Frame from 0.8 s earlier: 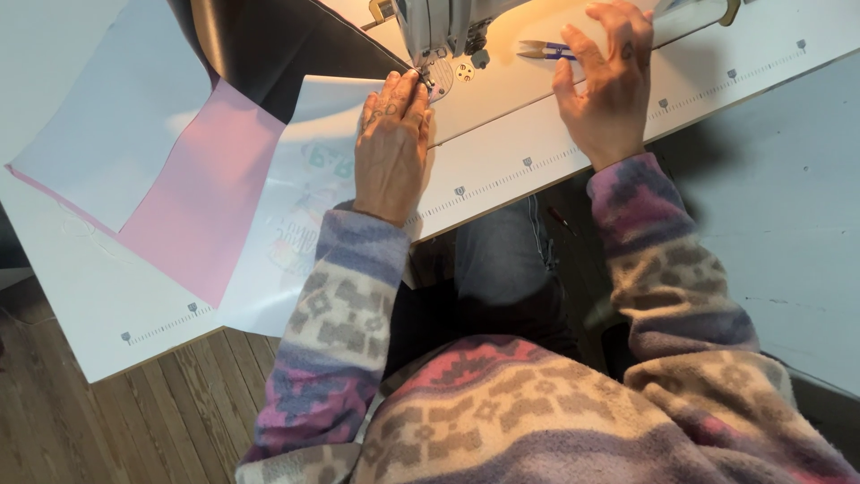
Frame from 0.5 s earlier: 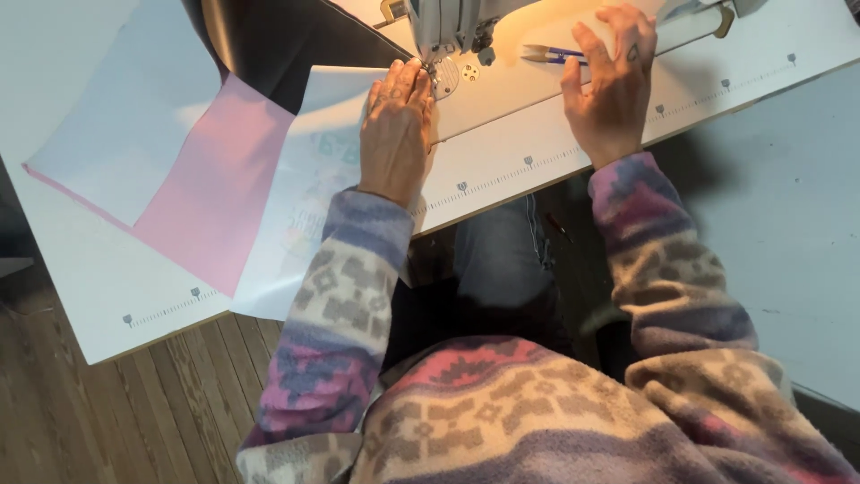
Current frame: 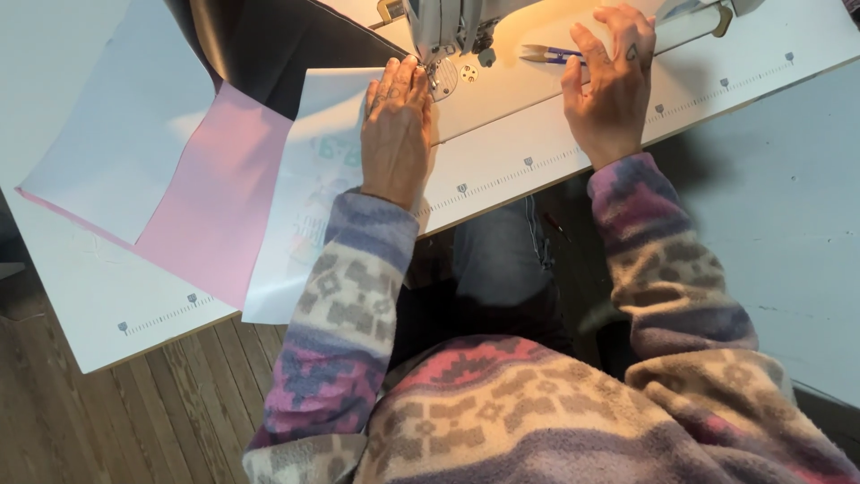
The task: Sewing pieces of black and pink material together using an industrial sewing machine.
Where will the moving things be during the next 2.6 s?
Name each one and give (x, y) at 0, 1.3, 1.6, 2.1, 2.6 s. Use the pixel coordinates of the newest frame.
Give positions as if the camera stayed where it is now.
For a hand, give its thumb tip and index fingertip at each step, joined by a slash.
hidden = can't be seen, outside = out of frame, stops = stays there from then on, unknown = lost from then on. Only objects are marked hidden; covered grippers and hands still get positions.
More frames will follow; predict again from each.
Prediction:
joined black, pink and white material panels: (235, 153) (226, 149) (224, 146) stops
right hand: (579, 65)/(576, 35) (580, 59)/(579, 33) (592, 63)/(592, 41) (571, 49)/(581, 40) (443, 47)/(457, 44)

